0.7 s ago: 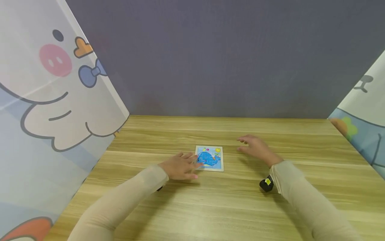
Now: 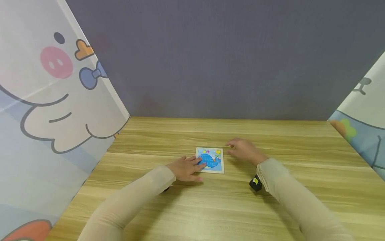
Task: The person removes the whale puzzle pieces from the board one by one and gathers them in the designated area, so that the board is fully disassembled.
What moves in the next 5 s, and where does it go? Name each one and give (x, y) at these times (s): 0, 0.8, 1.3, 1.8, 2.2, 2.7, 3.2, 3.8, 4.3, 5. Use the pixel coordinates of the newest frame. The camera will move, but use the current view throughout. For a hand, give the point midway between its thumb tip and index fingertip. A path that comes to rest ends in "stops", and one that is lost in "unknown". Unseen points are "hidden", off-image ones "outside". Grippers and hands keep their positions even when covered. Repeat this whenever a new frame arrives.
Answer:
right hand: (226, 151) (209, 154) (201, 155) (199, 156) (199, 155) (199, 156) (199, 155) (200, 156) (201, 155) (204, 151)

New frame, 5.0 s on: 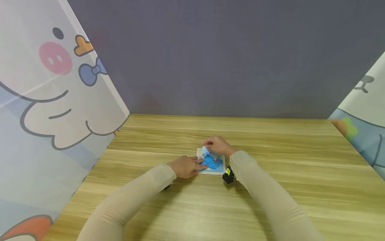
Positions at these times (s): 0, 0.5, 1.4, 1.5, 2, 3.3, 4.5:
light blue corner puzzle piece: (205, 151) (213, 149) (229, 152) (231, 152) (238, 150) (251, 150) (250, 150)
right hand: (204, 148) (214, 147) (231, 149) (232, 149) (241, 147) (253, 148) (251, 146)

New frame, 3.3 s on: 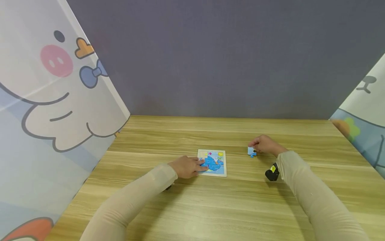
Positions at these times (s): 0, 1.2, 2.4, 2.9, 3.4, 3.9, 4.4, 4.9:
right hand: (254, 149) (252, 147) (221, 151) (213, 156) stops

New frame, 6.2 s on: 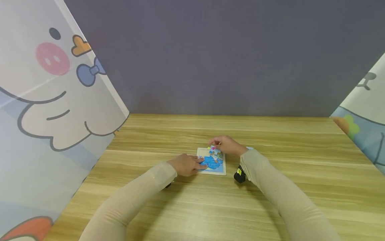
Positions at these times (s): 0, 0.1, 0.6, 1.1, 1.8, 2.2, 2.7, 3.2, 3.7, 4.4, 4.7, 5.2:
puzzle piece with pink spot: (214, 149) (215, 150) (222, 151) (231, 152) (244, 152) (252, 151) (261, 150) (265, 151) stops
right hand: (212, 148) (213, 148) (221, 150) (231, 150) (248, 150) (256, 150) (266, 148) (271, 150) (272, 151) (272, 150) (259, 147) (238, 150)

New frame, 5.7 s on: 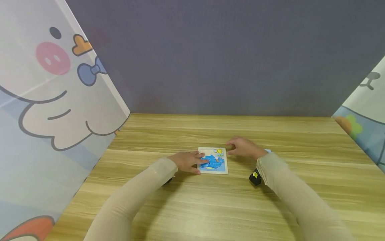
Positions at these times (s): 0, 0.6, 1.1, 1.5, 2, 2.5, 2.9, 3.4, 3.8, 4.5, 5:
puzzle piece with yellow sun: (220, 152) (220, 152) (219, 152) (219, 152) (219, 151) (221, 150) (226, 148) (238, 148) (247, 148) (263, 149) (272, 148)
right hand: (227, 152) (221, 154) (218, 156) (219, 157) (219, 156) (221, 153) (228, 151) (240, 151) (250, 151) (267, 152) (276, 152)

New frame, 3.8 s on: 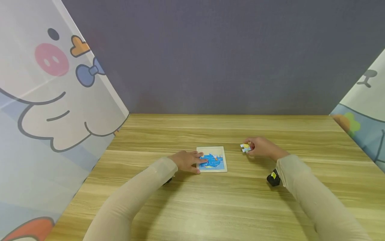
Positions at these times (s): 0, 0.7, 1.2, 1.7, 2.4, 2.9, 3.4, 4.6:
puzzle piece with yellow sun: (245, 147) (262, 148) (271, 147) (278, 148) (281, 150) stops
right hand: (248, 150) (265, 150) (275, 151) (282, 151) (285, 154) (285, 154) (285, 154) (244, 155)

